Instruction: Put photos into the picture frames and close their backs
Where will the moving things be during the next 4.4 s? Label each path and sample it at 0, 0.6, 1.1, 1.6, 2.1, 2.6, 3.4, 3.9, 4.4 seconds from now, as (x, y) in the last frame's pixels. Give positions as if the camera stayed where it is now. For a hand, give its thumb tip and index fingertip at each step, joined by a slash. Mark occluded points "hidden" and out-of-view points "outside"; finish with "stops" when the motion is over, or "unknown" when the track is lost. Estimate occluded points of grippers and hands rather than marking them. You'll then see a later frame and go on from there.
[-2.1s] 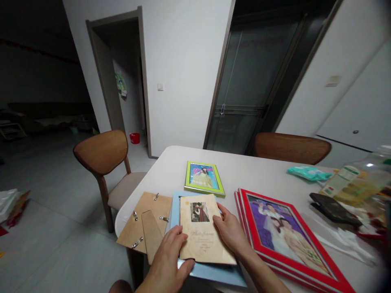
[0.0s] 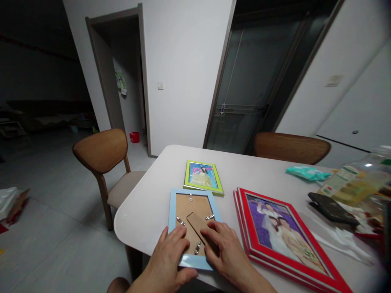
light blue picture frame: (195, 224) (194, 222) (193, 223) (192, 222) (191, 225) (190, 224) (215, 212) (295, 231) (276, 213)
brown backing board with stand: (195, 222) (192, 218) (192, 221) (187, 214) (187, 223) (188, 222) (192, 209) hidden hidden
pink portrait photo with beige back: hidden hidden hidden hidden hidden hidden (217, 205) (292, 228) (277, 212)
left hand: (193, 273)/(191, 247) (184, 269)/(187, 255) (181, 265)/(185, 255) (181, 266)/(185, 253) (180, 269)/(183, 256) (182, 269)/(184, 255) (216, 242)/(203, 215) (265, 251)/(262, 242) (251, 243)/(248, 212)
right hand: (209, 247)/(200, 235) (201, 249)/(193, 243) (209, 215)/(205, 219) (182, 218)/(178, 219) (184, 203)/(184, 202) (187, 194)/(189, 195) (231, 212)/(222, 202) (319, 225)/(309, 215) (312, 229)/(308, 221)

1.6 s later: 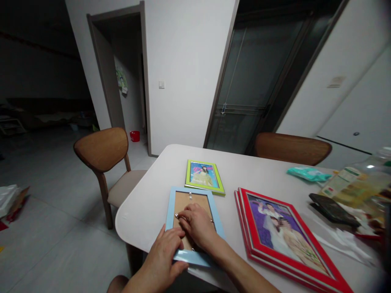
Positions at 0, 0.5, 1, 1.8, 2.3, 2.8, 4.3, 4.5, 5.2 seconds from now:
light blue picture frame: (194, 221) (194, 224) (193, 223) (216, 211) (296, 232) (277, 214) stops
brown backing board with stand: (191, 213) (192, 223) (192, 223) (178, 202) hidden hidden hidden hidden hidden
pink portrait photo with beige back: hidden hidden hidden (220, 205) (295, 229) (279, 213) stops
lime green picture frame: (204, 176) (204, 176) (204, 176) (204, 176) (204, 176) (204, 176) (207, 200) (207, 202) (198, 189)
photo of woman in yellow dress: (204, 174) (204, 174) (204, 174) (204, 174) (204, 174) (204, 174) (205, 199) (204, 201) hidden
left hand: (183, 265)/(187, 252) (182, 268)/(185, 255) (184, 268)/(186, 254) (221, 241)/(207, 215) (268, 252)/(264, 243) (253, 243)/(250, 212) (175, 207)/(168, 199) (182, 206)/(176, 194) (198, 214)/(187, 190)
right hand: (184, 217)/(180, 219) (186, 203)/(185, 202) (189, 194)/(190, 195) (234, 212)/(225, 202) (322, 226)/(311, 217) (314, 231)/(310, 222) (202, 224)/(199, 212) (216, 232)/(218, 212) (215, 200)/(215, 183)

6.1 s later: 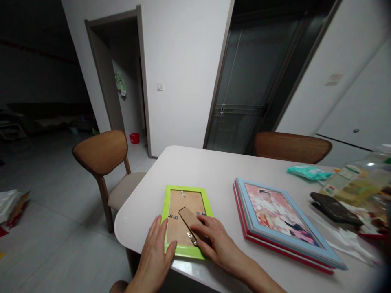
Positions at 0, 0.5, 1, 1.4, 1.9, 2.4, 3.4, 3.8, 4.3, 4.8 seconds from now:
lime green picture frame: (187, 220) (187, 218) (186, 220) (188, 221) (187, 220) (187, 221) (198, 218) (201, 216) (204, 217) (201, 224)
brown backing board with stand: (187, 217) (186, 213) (184, 218) (186, 219) (185, 218) (185, 220) (163, 212) (150, 219) (144, 217) (144, 217)
photo of woman in yellow dress: hidden hidden hidden hidden hidden hidden (196, 213) (200, 213) (182, 195) (168, 215)
left hand: (171, 241)/(169, 220) (175, 247)/(175, 233) (178, 258)/(174, 248) (177, 258)/(173, 247) (177, 257)/(173, 246) (174, 256)/(174, 246) (149, 208)/(145, 200) (136, 214)/(134, 204) (179, 217)/(178, 194) (150, 224)/(151, 209)
right hand: (198, 239)/(190, 229) (179, 225)/(177, 222) (185, 211)/(181, 207) (203, 208)/(199, 210) (184, 194)/(183, 193) (184, 201)/(182, 193) (212, 216)/(212, 203) (219, 212)/(220, 194) (218, 209)/(221, 188) (224, 225)/(219, 212)

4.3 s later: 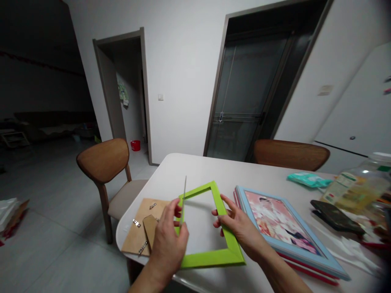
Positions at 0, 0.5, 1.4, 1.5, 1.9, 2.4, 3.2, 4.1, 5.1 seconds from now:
lime green picture frame: (205, 225) (202, 234) (206, 232) (206, 232) (206, 232) (206, 232) (206, 232) (206, 232) (202, 229)
brown backing board with stand: (145, 225) (145, 225) (145, 225) (145, 225) (145, 225) (145, 225) (146, 223) (147, 226) (197, 227)
photo of woman in yellow dress: (183, 203) (169, 224) (184, 212) (193, 216) (210, 230) (207, 228) (204, 229) (204, 229) hidden
left hand: (181, 225)/(179, 202) (152, 233)/(152, 218) (172, 213)/(170, 205) (182, 218)/(177, 208) (192, 244)/(192, 223) (193, 256)/(198, 240) (146, 260)/(151, 230) (143, 239)/(145, 220) (193, 258)/(197, 243)
right hand: (218, 217)/(220, 196) (226, 234)/(220, 221) (200, 214)/(195, 208) (209, 215)/(203, 205) (224, 222)/(214, 209) (219, 218)/(212, 209) (152, 264)/(154, 228) (159, 210)/(158, 213) (220, 249)/(208, 234)

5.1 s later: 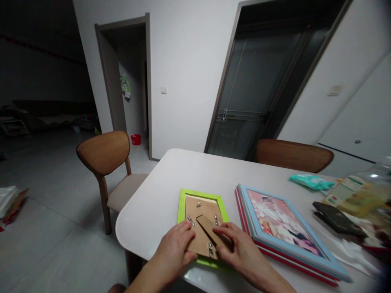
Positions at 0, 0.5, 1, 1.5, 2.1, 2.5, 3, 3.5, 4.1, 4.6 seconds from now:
lime green picture frame: (203, 225) (204, 220) (201, 220) (201, 221) (201, 221) (201, 222) (202, 224) (202, 223) (214, 214) (299, 211)
brown backing board with stand: (203, 225) (205, 217) (202, 217) (201, 220) (201, 219) (200, 219) (200, 222) (201, 221) (222, 209) hidden
left hand: (194, 254)/(198, 239) (200, 262)/(199, 248) (189, 258)/(192, 249) (189, 259)/(192, 247) (190, 260)/(192, 247) (189, 260)/(192, 246) (187, 260)/(190, 248) (189, 259)/(192, 238) (205, 245)/(198, 242) (298, 229)/(259, 196)
right hand: (221, 246)/(210, 231) (214, 237)/(206, 228) (206, 246)/(195, 244) (215, 219)/(208, 218) (201, 219)/(195, 217) (187, 225)/(185, 224) (194, 198)/(195, 201) (197, 192)/(197, 194) (224, 219)/(210, 213) (321, 219)/(316, 203)

